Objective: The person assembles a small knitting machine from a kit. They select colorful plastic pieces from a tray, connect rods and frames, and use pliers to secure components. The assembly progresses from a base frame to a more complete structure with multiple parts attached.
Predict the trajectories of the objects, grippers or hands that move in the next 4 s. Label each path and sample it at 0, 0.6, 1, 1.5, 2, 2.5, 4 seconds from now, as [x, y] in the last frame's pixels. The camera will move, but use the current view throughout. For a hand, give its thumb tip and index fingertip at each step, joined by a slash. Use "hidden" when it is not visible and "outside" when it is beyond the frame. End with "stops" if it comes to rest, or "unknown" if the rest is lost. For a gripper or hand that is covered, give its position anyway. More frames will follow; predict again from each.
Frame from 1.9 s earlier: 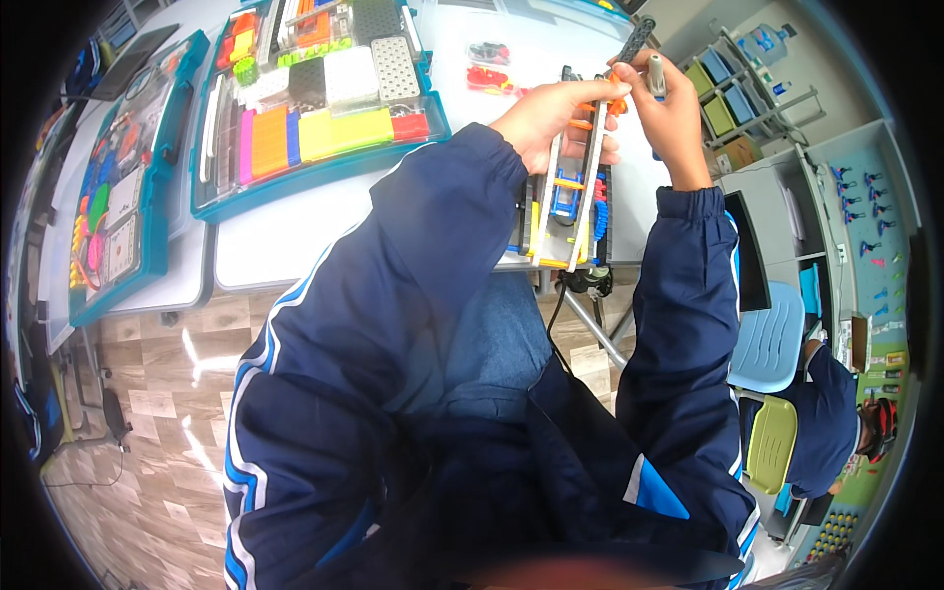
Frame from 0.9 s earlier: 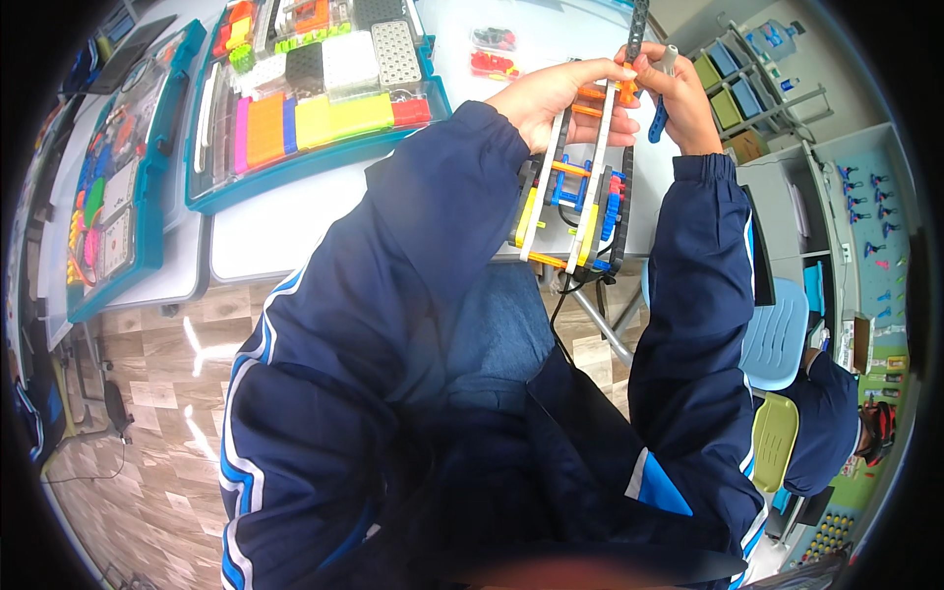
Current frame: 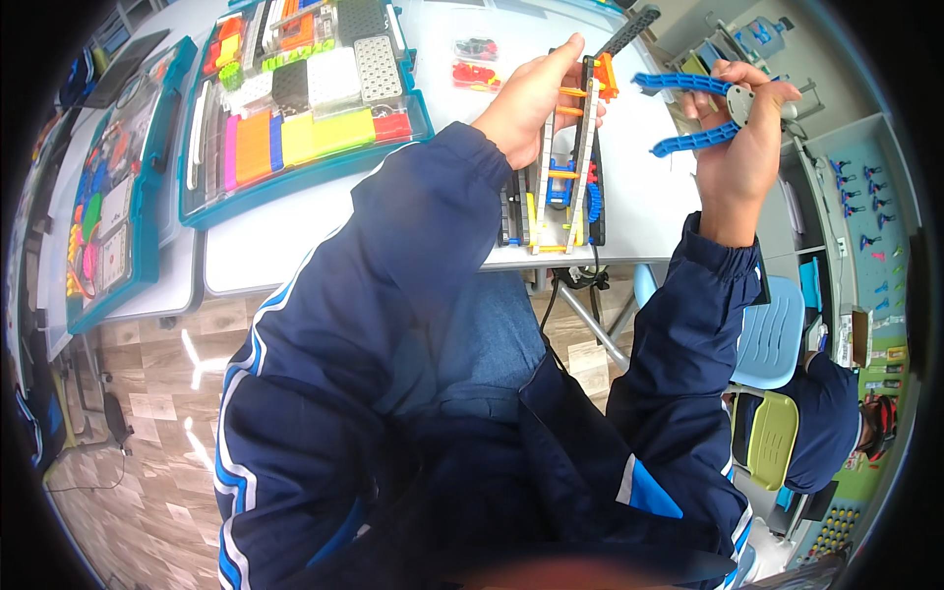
blue-handled pliers: [723, 109] [660, 59] [632, 38] [596, 27] [720, 83] [712, 117] [620, 134]
plastic beam frame assembly: [561, 177] [558, 175] [558, 178] [559, 177] [560, 162] [580, 172] [581, 154]
dark gray perforated beam: [628, 32] [618, 29] [618, 25] [617, 19] [616, 14] [631, 26] [621, 41]
orange perforated connector plate: [606, 77] [601, 77] [603, 83] [601, 83] [597, 59] [602, 66] [581, 69]
left hand: [579, 39]/[601, 77] [579, 50]/[599, 77] [579, 55]/[597, 80] [574, 60]/[595, 79] [579, 41]/[590, 61] [576, 39]/[596, 44] [582, 65]/[581, 59]
right hand: [794, 92]/[723, 66] [638, 25]/[639, 34] [602, 6]/[624, 28] [561, 18]/[590, 27] [748, 61]/[732, 50] [715, 104]/[723, 89] [609, 104]/[639, 116]

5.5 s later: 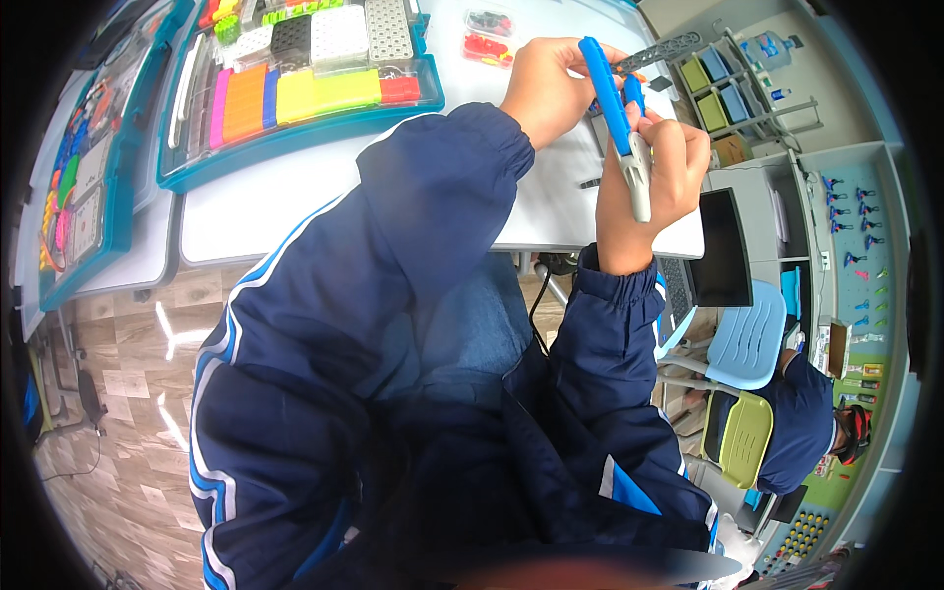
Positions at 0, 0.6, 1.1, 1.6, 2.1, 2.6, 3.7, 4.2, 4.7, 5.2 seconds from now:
blue-handled pliers: [622, 130] [687, 122] [678, 113] [677, 118] [698, 114] outside [515, 2] [514, 2] [511, 2] [540, 22]
plastic beam frame assembly: [597, 136] [616, 133] [617, 131] [617, 135] [627, 124] stops
dark gray perforated beam: [658, 52] [653, 48] [643, 43] [626, 94] [599, 29] hidden [194, 110] [195, 119] [195, 121] hidden
orange perforated connector plate: hidden [627, 98] [619, 85] [623, 76] [606, 66] stops
left hand: [617, 84]/[622, 66] [611, 78]/[621, 60] [606, 71]/[605, 49] [598, 81]/[598, 55] [569, 55]/[562, 41] outside [197, 64]/[191, 60] [213, 102]/[197, 103] [209, 98]/[197, 104] [353, 19]/[347, 1]
right hand: [625, 108]/[641, 128] [660, 104]/[677, 132] [658, 96]/[676, 123] [651, 103]/[673, 121] [679, 87]/[691, 80] outside outside/[498, 7] outside/[495, 8] outside/[495, 6] [502, 20]/[527, 17]

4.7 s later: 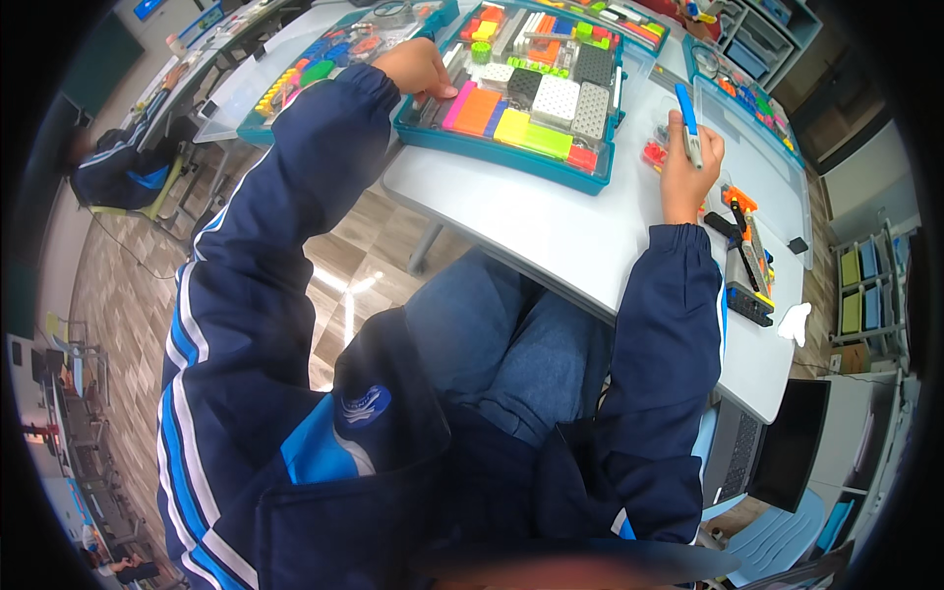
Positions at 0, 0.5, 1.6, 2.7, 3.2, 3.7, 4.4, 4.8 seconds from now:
blue-handled pliers: [689, 125] [690, 143] [767, 397] [697, 359] [687, 347] [689, 357] [690, 361] [765, 351]
plastic beam frame assembly: [746, 260] [746, 260] [747, 278] [743, 274] [740, 273] [739, 272] [742, 271] [741, 280]
orange perforated connector plate: [737, 199] [737, 199] [738, 271] [735, 302] [726, 310] [725, 313] [725, 294] [727, 272]
left hand: [452, 93]/[441, 92] [565, 93]/[566, 79] [733, 264]/[733, 265] [756, 304]/[728, 321] [745, 307]/[719, 324] [742, 308]/[718, 325] [753, 290]/[718, 308] [753, 255]/[712, 281]
right hand: [670, 115]/[678, 125] [663, 132]/[682, 136] [778, 379]/[790, 351] [729, 321]/[751, 310] [723, 317]/[744, 309] [725, 320]/[742, 307] [723, 328]/[741, 314] [771, 299]/[770, 276]

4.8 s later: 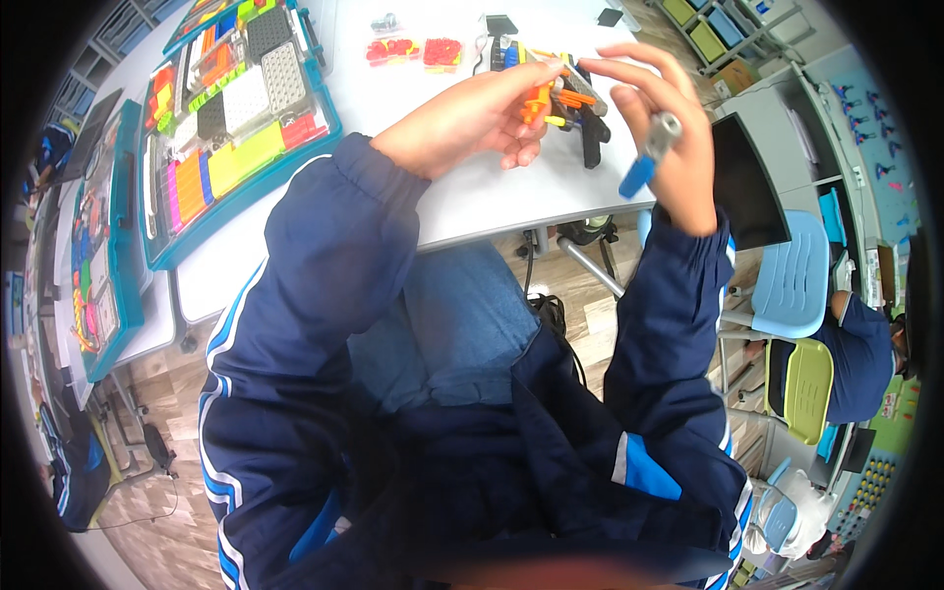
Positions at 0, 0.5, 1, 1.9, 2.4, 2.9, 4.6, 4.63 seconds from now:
blue-handled pliers: [652, 150] [581, 108] [580, 98] [629, 98] [668, 293] [259, 36] [147, 189] [146, 191]
orange perforated connector plate: [537, 103] [496, 80] [501, 84] [492, 21] [286, 84] [71, 153] [81, 215] [81, 216]
left hand: [555, 61]/[530, 125] [517, 43]/[526, 78] [522, 45]/[500, 96] [481, 16]/[495, 46] [256, 106]/[277, 82] [66, 167]/[66, 151] [79, 214]/[75, 217] [81, 214]/[78, 217]
right hand: [616, 92]/[595, 68] [540, 76]/[525, 56] [534, 82]/[522, 59] [601, 58]/[592, 37] [637, 220]/[627, 221] [197, 54]/[185, 100] [140, 181]/[127, 202] [139, 180]/[127, 202]

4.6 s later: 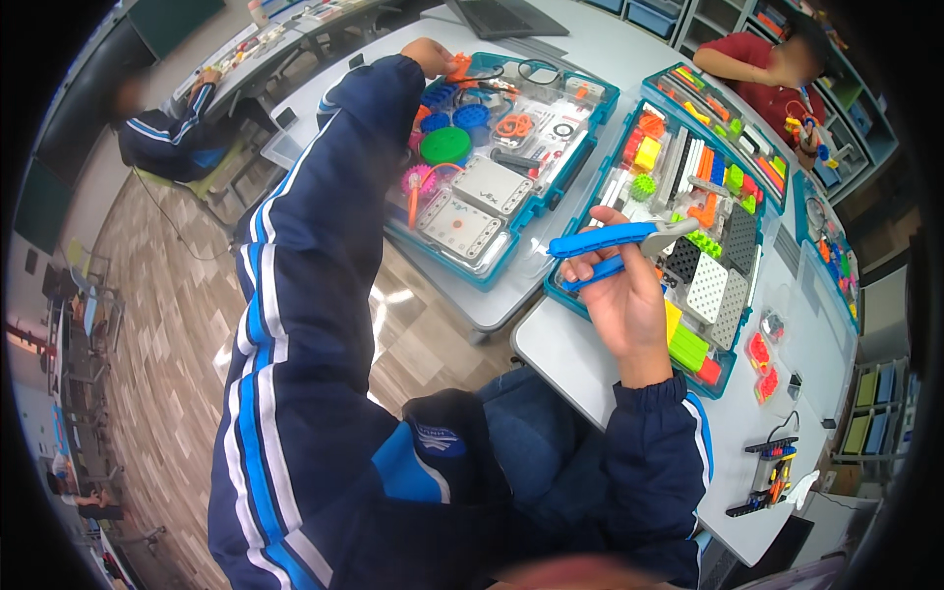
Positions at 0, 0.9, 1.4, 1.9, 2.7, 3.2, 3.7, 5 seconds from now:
blue-handled pliers: [622, 242] [614, 246] [616, 246] [613, 247] [613, 247] [612, 247] hidden [690, 404]
orange perforated connector plate: [456, 66] [510, 62] [530, 33] [463, 52] [460, 72] [462, 77] [461, 76] hidden
left hand: [459, 66]/[451, 61] [509, 65]/[500, 63] [525, 38]/[519, 34] [463, 51]/[461, 41] [458, 65]/[464, 62] [464, 71]/[463, 67] [457, 70]/[466, 69] [743, 288]/[737, 281]

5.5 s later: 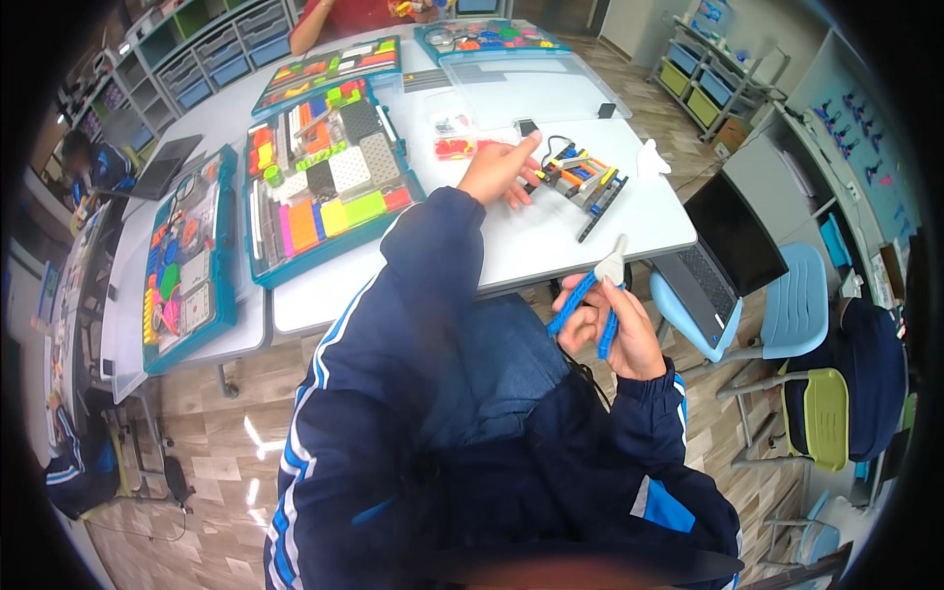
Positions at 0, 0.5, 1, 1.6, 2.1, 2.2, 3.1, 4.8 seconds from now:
blue-handled pliers: [599, 289] [600, 280] [631, 288] [616, 304] [578, 324] [573, 328] [545, 349] [557, 387]
plastic beam frame assembly: [578, 180] [586, 188] [577, 226] [533, 224] [483, 252] [472, 261] [449, 287] [453, 294]
left hand: [536, 134]/[534, 166] [564, 196]/[580, 172] [597, 249]/[595, 220] [573, 226]/[574, 204] [517, 269]/[532, 252] [503, 280]/[520, 259] [474, 303]/[498, 282] [481, 331]/[498, 303]
right hand: [610, 275]/[569, 283] [608, 263]/[573, 280] [632, 272]/[606, 272] [618, 287]/[588, 310] [580, 308]/[547, 336] [575, 317]/[542, 344] [566, 342]/[522, 363] [532, 401]/[533, 409]

